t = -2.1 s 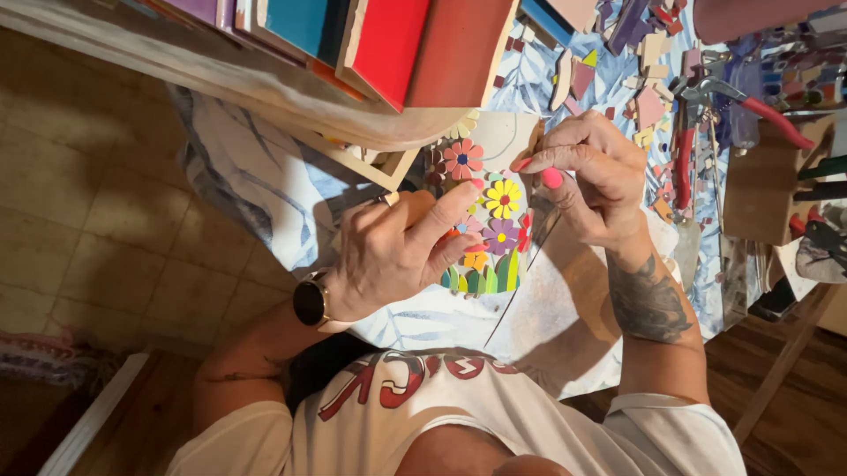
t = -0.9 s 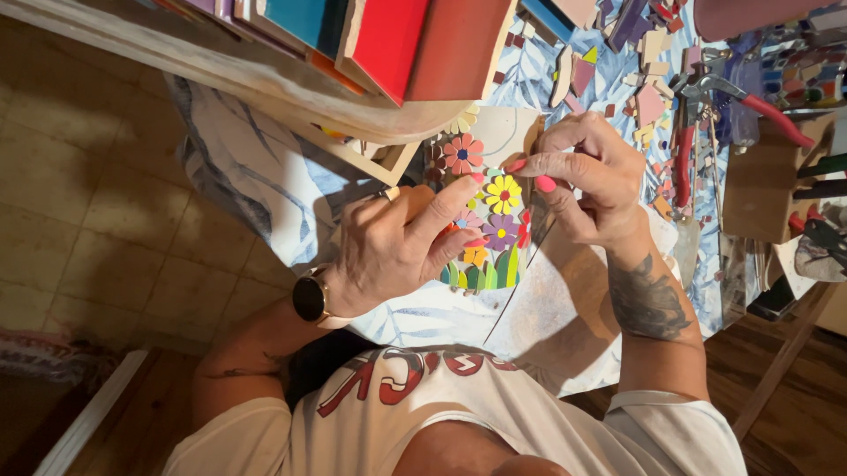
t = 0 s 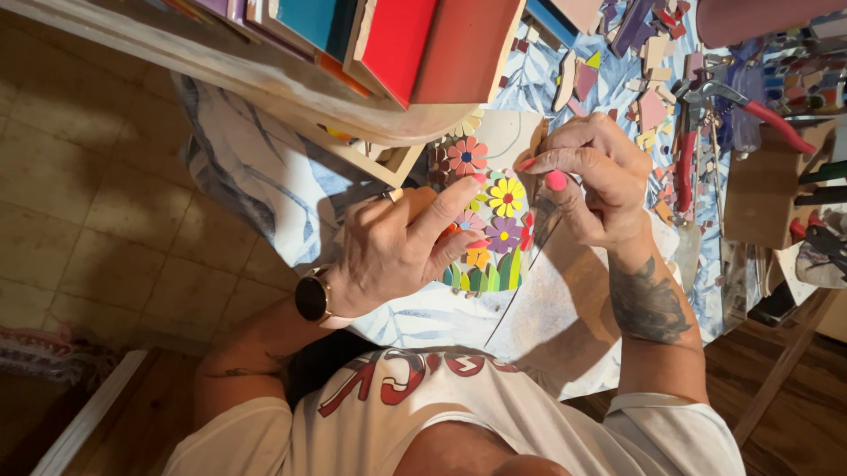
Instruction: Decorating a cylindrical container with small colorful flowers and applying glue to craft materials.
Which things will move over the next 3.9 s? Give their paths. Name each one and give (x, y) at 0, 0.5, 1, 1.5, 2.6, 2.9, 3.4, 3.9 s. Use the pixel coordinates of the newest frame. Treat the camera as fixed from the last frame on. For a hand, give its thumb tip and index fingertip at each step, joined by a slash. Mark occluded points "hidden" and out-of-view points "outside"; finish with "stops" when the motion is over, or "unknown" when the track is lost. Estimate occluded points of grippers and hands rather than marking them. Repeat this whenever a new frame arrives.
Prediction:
right hand: (552, 182)/(532, 166) (548, 183)/(527, 171) (550, 183)/(527, 167) (549, 190)/(519, 165) (548, 184)/(523, 168) (552, 187)/(524, 169) (546, 191)/(520, 173) (536, 211)/(507, 187)

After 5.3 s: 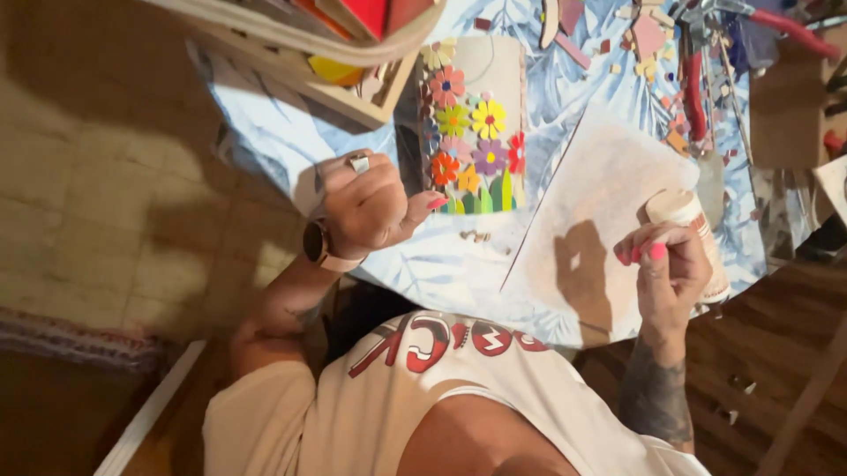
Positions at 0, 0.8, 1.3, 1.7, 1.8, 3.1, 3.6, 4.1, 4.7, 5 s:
white Congo glue bottle with brown nozzle: (691, 245) (691, 245) (691, 245) (691, 245) (691, 245) (691, 245) (691, 245) (690, 251) (822, 441) (827, 461)
small mint-green mosaic petal: (486, 237) (510, 268) (535, 300) (582, 343) (581, 339) (621, 361) (647, 391) (682, 443) outside outside
left hand: (440, 201)/(377, 214) (436, 334)/(415, 324) (490, 306)/(498, 292) (536, 312)/(551, 304) (542, 316)/(556, 308) (576, 336)/(585, 331) (587, 350)/(582, 340) (627, 387)/(616, 374) (643, 409)/(632, 398) (644, 415)/(623, 410)
right hand: (655, 247)/(649, 250) (507, 252)/(510, 241) (524, 271)/(521, 262) (553, 306)/(573, 293) (552, 299)/(570, 286) (578, 327)/(575, 325) (599, 352)/(600, 348) (675, 279)/(724, 255) (775, 468)/(808, 396) outside/(814, 423)

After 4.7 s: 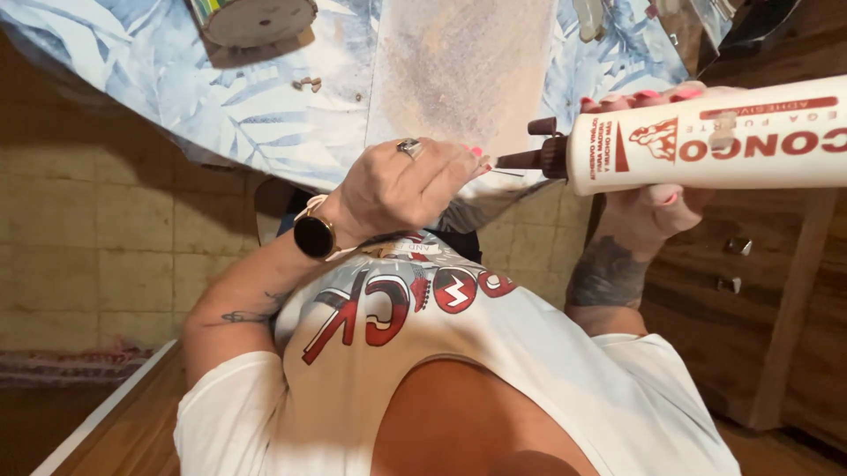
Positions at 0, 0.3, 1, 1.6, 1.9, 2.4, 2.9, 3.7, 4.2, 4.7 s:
white Congo glue bottle with brown nozzle: (708, 139) (705, 146) (702, 158) (587, 17) (572, 31) (572, 31) (572, 31) hidden hidden hidden
small mint-green mosaic petal: (486, 163) (487, 165) (487, 168) (442, 121) (400, 68) (348, 17) outside outside outside outside
left hand: (485, 159)/(472, 151) (479, 156)/(465, 168) (481, 171)/(472, 172) (427, 128)/(425, 126) (383, 66)/(384, 76) (338, 28)/(366, 45) outside outside outside outside
right hand: (664, 191)/(682, 96) (658, 205)/(682, 109) (643, 215)/(682, 116) (587, 70)/(630, 15) (415, 88)/(416, 61) outside outside outside outside outside

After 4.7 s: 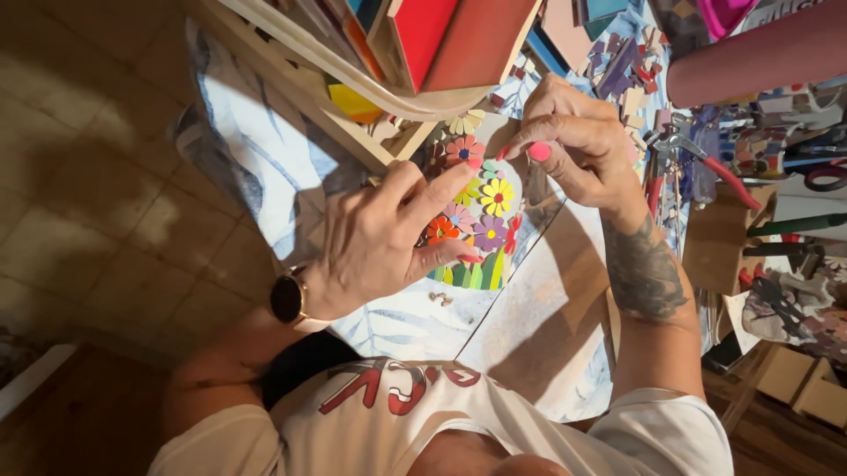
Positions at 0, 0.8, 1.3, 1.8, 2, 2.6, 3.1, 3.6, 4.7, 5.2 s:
right hand: (532, 146)/(503, 150) (530, 154)/(503, 150) (531, 156)/(502, 153) (535, 157)/(503, 152) (536, 154)/(506, 151) (520, 143)/(488, 143) (524, 146)/(492, 145) (522, 147)/(489, 148) (538, 162)/(499, 163) (575, 165)/(546, 164)

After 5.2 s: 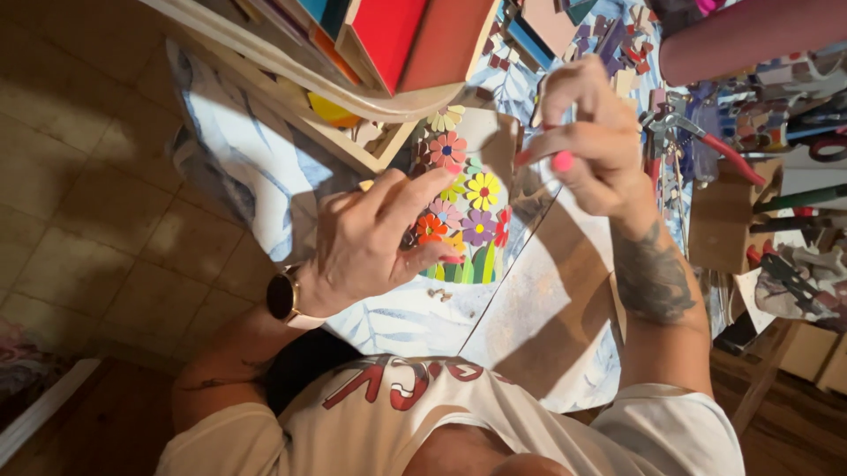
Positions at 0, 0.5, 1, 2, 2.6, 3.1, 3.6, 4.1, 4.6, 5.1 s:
white Congo glue bottle with brown nozzle: hidden (645, 325) (645, 325) (645, 325) (645, 325) (645, 325) (645, 325) (636, 312) outside outside
small mint-green mosaic petal: (445, 295) (445, 295) (445, 295) (533, 336) (537, 342) (544, 354) (559, 392) (570, 408) (583, 437) (585, 441)
left hand: (456, 260)/(451, 173) (374, 275)/(335, 308) (412, 343)/(411, 305) (551, 385)/(569, 369) (564, 381)/(575, 370) (574, 394)/(593, 389) (574, 416)/(571, 410) (599, 452)/(601, 443) outside outside
right hand: (555, 155)/(529, 156) (598, 308)/(580, 318) (490, 324)/(488, 316) (550, 358)/(562, 354) (565, 371)/(580, 367) (571, 385)/(587, 373) (602, 431)/(621, 440) (625, 349)/(662, 341) outside outside

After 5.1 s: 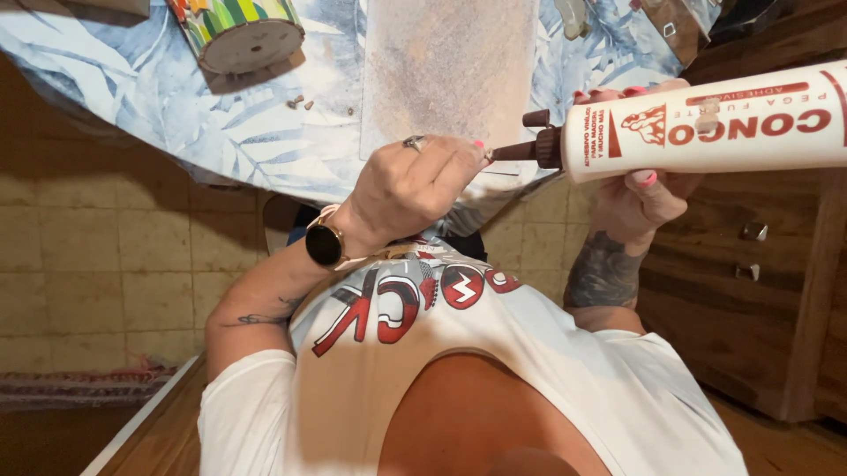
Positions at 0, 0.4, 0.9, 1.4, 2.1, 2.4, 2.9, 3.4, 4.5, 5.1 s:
white Congo glue bottle with brown nozzle: (699, 126) (700, 132) (618, 46) (564, 32) (564, 32) (564, 32) hidden hidden hidden hidden
small mint-green mosaic petal: (487, 155) (488, 155) (473, 154) (415, 79) (366, 41) (308, 20) outside outside outside outside
left hand: (483, 156)/(471, 153) (485, 156)/(472, 155) (472, 162)/(460, 171) (400, 74)/(415, 82) (311, 53)/(381, 62) (265, 51)/(338, 39) (153, 79)/(194, 42) (161, 66)/(208, 41) (153, 55)/(202, 36) (154, 54)/(204, 36)
right hand: (644, 169)/(661, 97) (641, 176)/(659, 109) (576, 83)/(634, 38) (442, 86)/(433, 62) (372, 41)/(365, 26) (319, 27)/(309, 10) outside outside outside outside

